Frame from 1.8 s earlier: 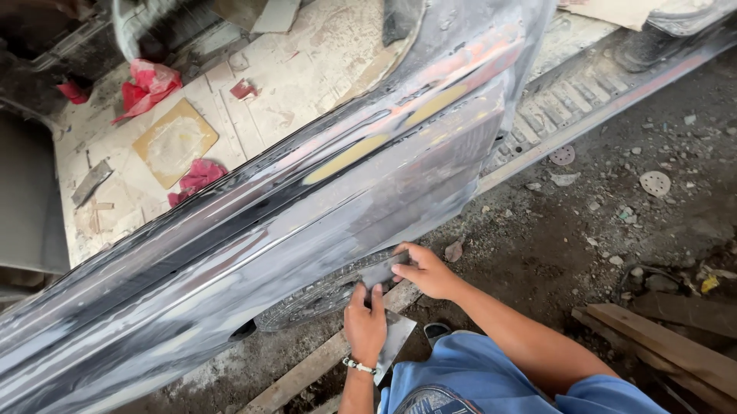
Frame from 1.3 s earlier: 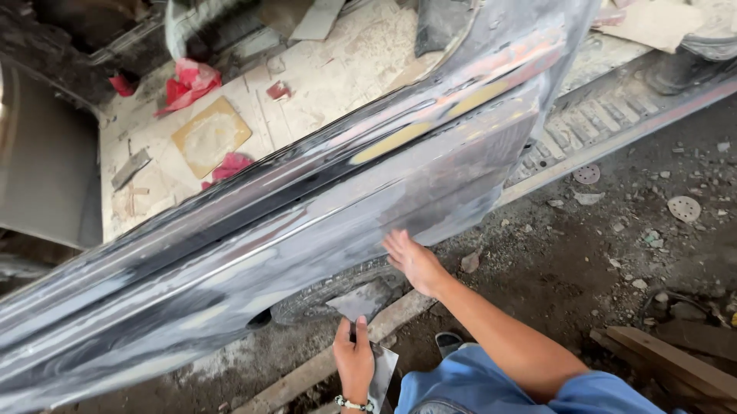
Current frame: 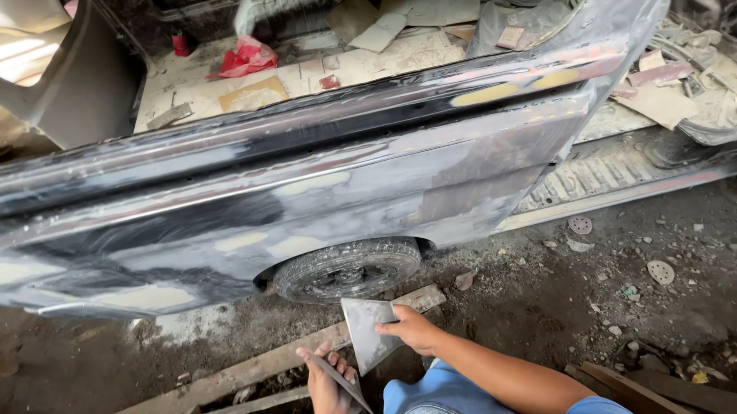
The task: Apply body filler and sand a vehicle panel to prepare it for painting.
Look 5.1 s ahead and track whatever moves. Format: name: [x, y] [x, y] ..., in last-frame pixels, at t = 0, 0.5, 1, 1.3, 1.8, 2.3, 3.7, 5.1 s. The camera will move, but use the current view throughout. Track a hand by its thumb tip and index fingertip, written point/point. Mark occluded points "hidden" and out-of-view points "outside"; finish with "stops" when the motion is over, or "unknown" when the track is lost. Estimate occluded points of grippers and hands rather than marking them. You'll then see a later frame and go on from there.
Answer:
metal filler spreader: [368, 330] [353, 372] [390, 388] [352, 387] [351, 382] [358, 376] [356, 354] [359, 364]
metal filler spreader: [342, 384] outside outside outside outside outside outside outside
left hand: [299, 352]/[330, 344] outside outside outside outside outside outside outside
right hand: [377, 329]/[374, 322] [360, 370]/[353, 357] [350, 394]/[343, 395] [313, 372]/[307, 379] [311, 371]/[308, 377] [317, 363]/[313, 370] [316, 340]/[311, 345] [313, 350]/[306, 352]

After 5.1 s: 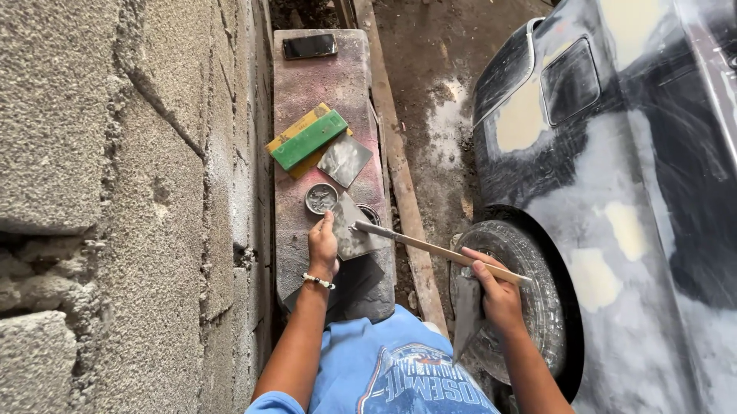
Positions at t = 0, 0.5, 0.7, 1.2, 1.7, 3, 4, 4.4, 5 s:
metal filler spreader: [466, 313] [488, 305] [456, 291] [407, 303] [441, 325] outside [650, 383] [610, 394] [659, 357]
metal filler spreader: [352, 230] [339, 235] [335, 244] [327, 242] [434, 237] [573, 386] [589, 334] [614, 323] [624, 318]
wooden stirring stick: [442, 253] [434, 239] [427, 243] [404, 249] [404, 249] hidden hidden hidden hidden
left hand: [326, 211]/[342, 216] [312, 219]/[324, 220] [308, 229]/[322, 228] [303, 225]/[313, 219] [419, 213]/[426, 223] [579, 355]/[584, 360] [594, 295]/[594, 316] [613, 305]/[597, 305] [620, 310]/[612, 312]
right hand: [477, 264]/[466, 252] [499, 249]/[483, 234] [465, 242]/[453, 234] [411, 284]/[410, 275] [478, 328]/[452, 310] outside [609, 390]/[640, 374] [624, 413]/[628, 404] [629, 368]/[664, 355]

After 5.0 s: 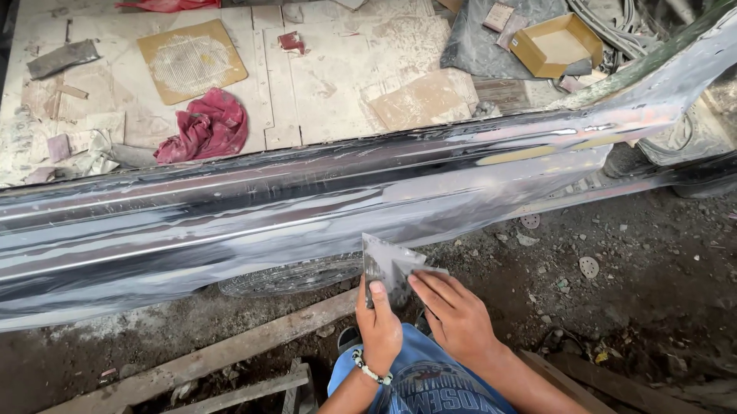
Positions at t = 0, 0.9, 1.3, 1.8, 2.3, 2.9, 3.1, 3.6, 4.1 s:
metal filler spreader: [419, 274] [432, 196] [431, 215] [455, 187] [450, 205] [472, 189] [479, 202] [480, 199] [474, 184]
metal filler spreader: [386, 266] [383, 271] [386, 270] [390, 270] [396, 265] [401, 261] stops
left hand: [375, 284]/[381, 264] [361, 281]/[372, 266] [361, 278]/[374, 263] [365, 277]/[378, 264] [370, 271]/[383, 259] [376, 268]/[390, 257] stops
right hand: [428, 304]/[417, 275] [428, 232]/[401, 195] [439, 249]/[409, 216] [452, 218]/[428, 188] [453, 241]/[426, 209] [470, 226]/[447, 193] [476, 236]/[450, 205] [482, 226]/[456, 198] [473, 219]/[446, 185]

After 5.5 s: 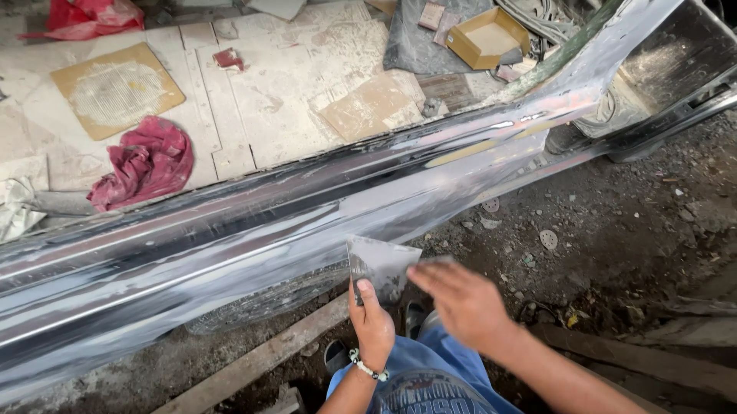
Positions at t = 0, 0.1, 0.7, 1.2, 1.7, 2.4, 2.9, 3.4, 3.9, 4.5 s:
metal filler spreader: [435, 267] [446, 231] [466, 177] [466, 176] [460, 188] [498, 177] [533, 181] [538, 188] [553, 176] [567, 171]
metal filler spreader: [381, 266] [383, 263] [397, 256] [396, 258] [396, 263] [416, 265] [438, 253] [451, 255] [462, 258] [466, 258]
left hand: [361, 280]/[370, 265] [362, 279]/[372, 267] [373, 269]/[383, 255] [374, 269]/[386, 261] [373, 275]/[384, 266] [393, 280]/[402, 270] [417, 267]/[424, 258] [431, 267]/[435, 255] [443, 270]/[443, 256] [448, 270]/[448, 256]
right hand: [434, 296]/[411, 272] [452, 251]/[427, 233] [463, 212]/[443, 183] [471, 208]/[444, 181] [457, 219]/[434, 188] [496, 215]/[476, 182] [528, 208]/[513, 187] [531, 215]/[520, 186] [555, 203]/[538, 178] [570, 196]/[557, 172]

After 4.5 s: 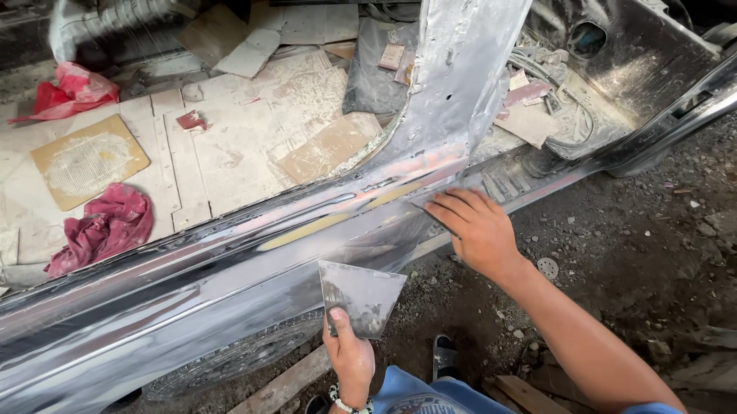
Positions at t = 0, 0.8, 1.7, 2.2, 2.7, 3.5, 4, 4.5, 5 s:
metal filler spreader: [444, 199] [456, 199] [460, 186] [467, 183] [458, 189] [424, 216] [420, 218] [419, 221] [414, 225]
metal filler spreader: [360, 296] [358, 289] [360, 294] [354, 294] [355, 298] [350, 302] [350, 301] [350, 305] [346, 306]
left hand: [334, 311]/[345, 294] [332, 309]/[347, 298] [335, 307]/[351, 287] [330, 310]/[341, 295] [329, 316]/[340, 299] [322, 319]/[330, 295] [322, 317]/[335, 297] [321, 320]/[332, 298] [317, 325]/[328, 301]
right hand: [456, 226]/[430, 202] [462, 229]/[435, 204] [470, 208]/[448, 188] [483, 188]/[453, 178] [482, 196]/[447, 186] [424, 245]/[405, 219] [418, 255]/[399, 224] [421, 251]/[401, 227] [413, 251]/[392, 226]

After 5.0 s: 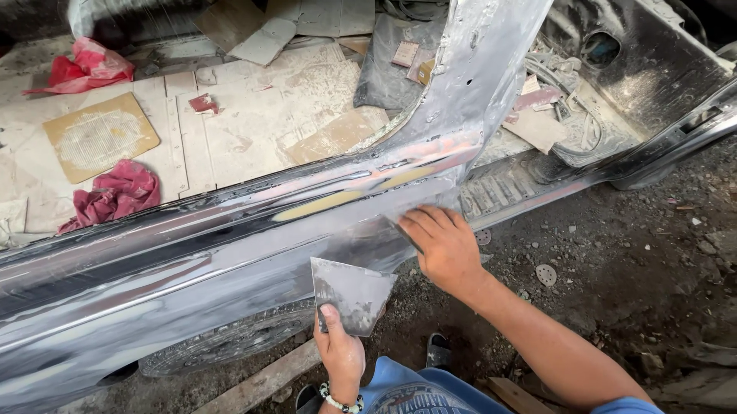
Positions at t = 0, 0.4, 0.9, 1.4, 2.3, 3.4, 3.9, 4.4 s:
metal filler spreader: [423, 215] [410, 223] [394, 224] [393, 230] [387, 232] [447, 190] [451, 200] [448, 205]
metal filler spreader: [351, 293] [347, 294] [334, 296] [328, 296] [330, 294] [346, 286] stops
left hand: [323, 308]/[335, 287] [321, 308]/[332, 287] [307, 309]/[320, 290] [302, 307]/[317, 291] [303, 305]/[318, 290] [318, 297]/[330, 283] stops
right hand: [421, 241]/[402, 214] [412, 255]/[392, 230] [384, 257]/[372, 234] [385, 265]/[371, 242] [379, 269]/[365, 243] [446, 222]/[429, 202] [448, 228]/[435, 208] [448, 238]/[429, 214]

